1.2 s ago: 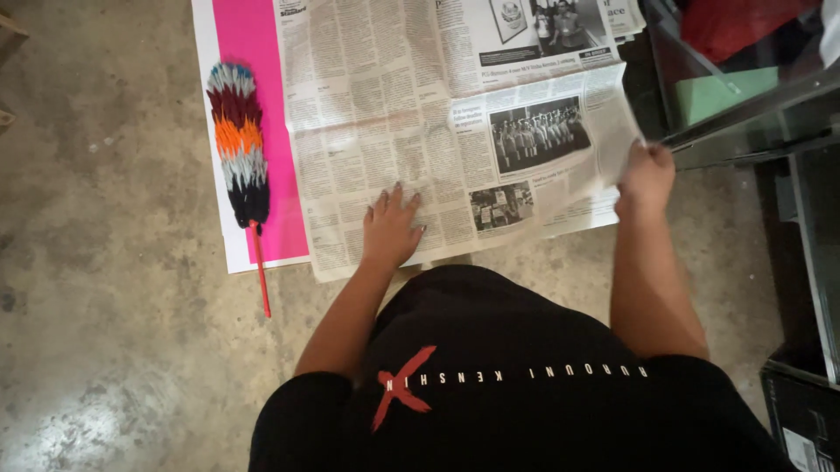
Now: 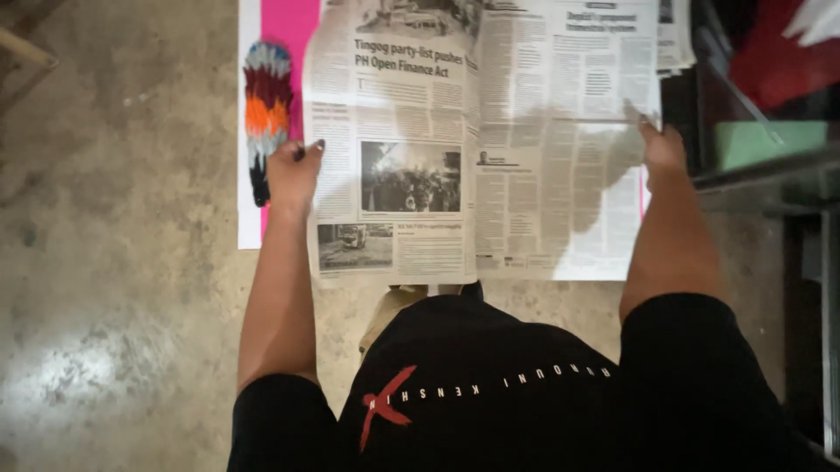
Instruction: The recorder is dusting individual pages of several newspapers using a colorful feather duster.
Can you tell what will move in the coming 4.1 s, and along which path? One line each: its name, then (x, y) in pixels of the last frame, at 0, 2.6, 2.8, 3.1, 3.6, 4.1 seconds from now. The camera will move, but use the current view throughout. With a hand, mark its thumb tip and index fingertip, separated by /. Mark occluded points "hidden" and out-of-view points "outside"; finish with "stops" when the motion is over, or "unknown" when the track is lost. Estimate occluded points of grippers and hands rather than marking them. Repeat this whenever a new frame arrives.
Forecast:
multicolored feather duster: (266, 142) (348, 196) (310, 182) (335, 198) (436, 94) (396, 81)
open newspaper: (478, 134) (460, 137) (455, 147) (449, 153) (458, 146) (450, 130)
left hand: (320, 144)/(318, 156) (330, 302)/(329, 304) (320, 292)/(315, 289) (313, 301)/(309, 295) (381, 188)/(376, 173) (332, 170)/(328, 164)
right hand: (643, 119)/(665, 122) (687, 26)/(682, 39) (661, 30)/(658, 43) (648, 49)/(644, 50) (666, 77)/(675, 67) (670, 97)/(682, 86)

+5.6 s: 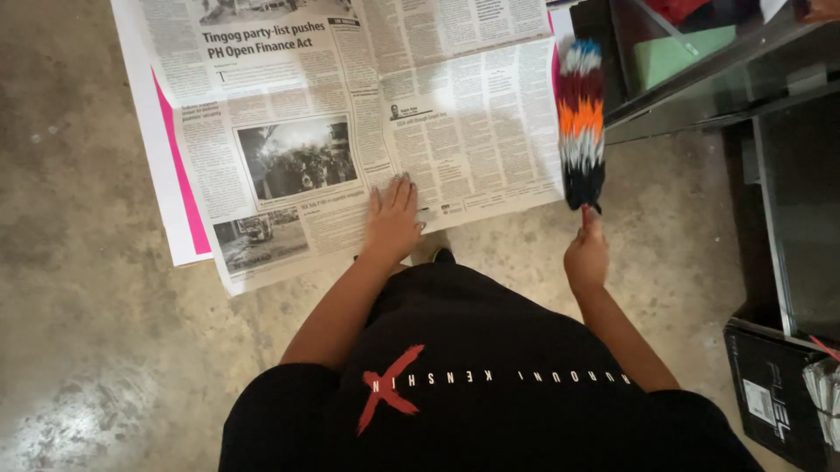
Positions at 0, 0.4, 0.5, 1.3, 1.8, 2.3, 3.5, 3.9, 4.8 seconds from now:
multicolored feather duster: (581, 147) (504, 171) (561, 137) outside outside (294, 100) (182, 148) stops
open newspaper: (377, 108) (377, 108) (377, 108) (377, 108) (377, 108) (377, 108) (377, 108) (413, 113) (403, 116)
left hand: (423, 224)/(412, 185) (424, 226)/(415, 186) (424, 227)/(416, 187) (420, 225)/(423, 188) (426, 217)/(424, 184) (332, 188)/(328, 182) (405, 218)/(402, 178) (411, 213)/(408, 175) (249, 181)/(245, 191)
right hand: (578, 234)/(582, 211) (545, 242)/(538, 224) (567, 224)/(565, 205) (530, 82)/(525, 58) (533, 96)/(534, 79) (469, 174)/(474, 143) (588, 194)/(593, 183) (598, 165)/(599, 168) (424, 206)/(415, 172)

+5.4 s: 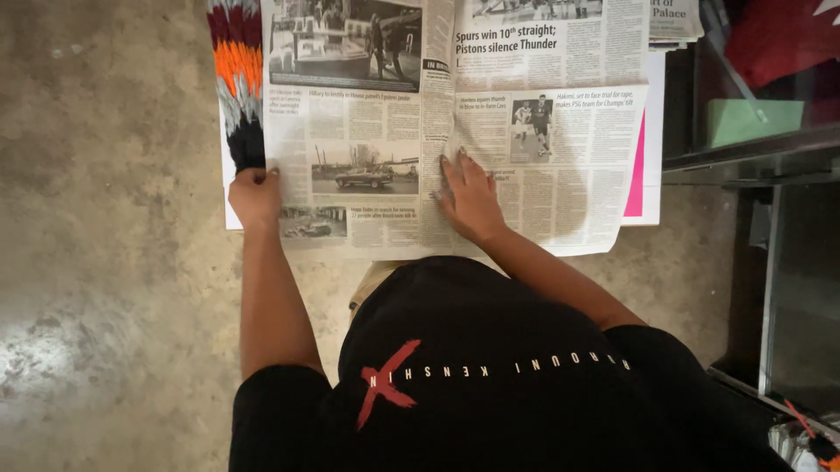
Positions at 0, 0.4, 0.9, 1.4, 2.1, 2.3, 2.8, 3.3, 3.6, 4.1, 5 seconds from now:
multicolored feather duster: (243, 105) (243, 105) (243, 105) (243, 105) (284, 110) (414, 181) (326, 161) (332, 69) (372, 46) (331, 43) (512, 108)
open newspaper: (453, 115) (431, 105) stops
left hand: (274, 171)/(267, 175) (458, 130)/(465, 98) (442, 93)/(419, 44) (401, 90)/(366, 42) (297, 242)/(287, 239) (351, 286)/(346, 286) (310, 288)/(305, 284) (301, 213)/(299, 196) (316, 154)/(310, 140) (271, 149)/(266, 147) (426, 215)/(428, 175)
right hand: (441, 199)/(447, 160) (446, 193)/(453, 158) (426, 258)/(422, 214) (426, 261)/(427, 207) (434, 234)/(437, 187) (437, 236)/(438, 190) (442, 238)/(439, 191) (445, 242)/(441, 194) (443, 247)/(440, 198) (438, 248)/(435, 200) (501, 221)/(502, 211)

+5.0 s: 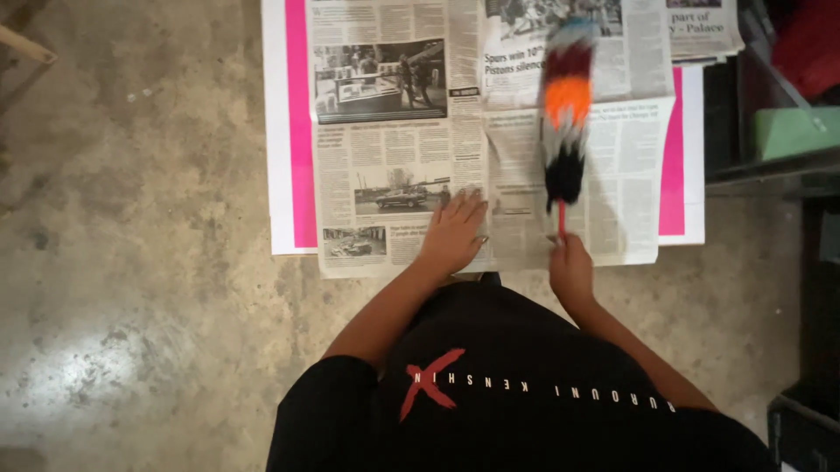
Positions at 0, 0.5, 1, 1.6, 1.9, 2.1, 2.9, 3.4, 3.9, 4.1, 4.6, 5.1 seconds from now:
multicolored feather duster: (566, 135) (621, 204) (623, 207) (532, 94) (585, 58) (660, 55) (681, 99) stops
open newspaper: (486, 125) (486, 125) (486, 125) (486, 125) (486, 125) (486, 125) (486, 125) (486, 125) (491, 135) (498, 135) (498, 140) (469, 139)
left hand: (482, 240)/(483, 202) (487, 242)/(482, 202) (486, 240)/(484, 200) (487, 242)/(487, 202) (486, 240)/(486, 199) (487, 239)/(488, 198) (509, 270)/(531, 231) (512, 269)/(531, 234) (513, 269)/(532, 233) (513, 270)/(532, 233) (561, 261)/(549, 193) (406, 224)/(400, 211)
right hand: (556, 243)/(556, 233) (609, 302)/(615, 278) (621, 305)/(625, 282) (563, 185)/(559, 153) (598, 160)/(598, 123) (645, 151)/(656, 112) (631, 217)/(660, 207) (639, 218)/(657, 216) (658, 215)/(665, 215) (660, 210)/(665, 206) (636, 167)/(641, 166) (496, 205)/(499, 173)

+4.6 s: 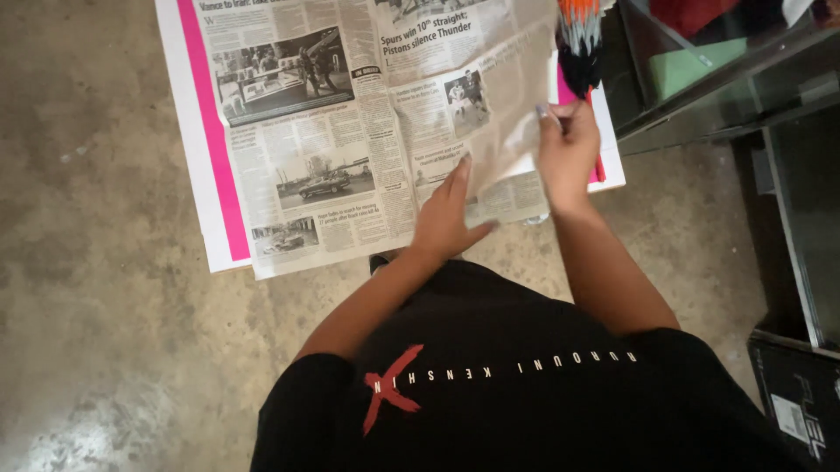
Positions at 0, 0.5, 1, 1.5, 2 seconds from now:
open newspaper: (391, 111) (381, 120) (381, 128) (379, 117) (379, 117)
left hand: (490, 223)/(465, 159) (340, 217)/(332, 206) (307, 245)/(299, 236) (327, 180)/(314, 164) (398, 125)/(373, 82)
right hand: (541, 117)/(545, 116) (423, 182)/(419, 150) (401, 222)/(395, 181) (403, 228)/(394, 186) (404, 247)/(398, 204)

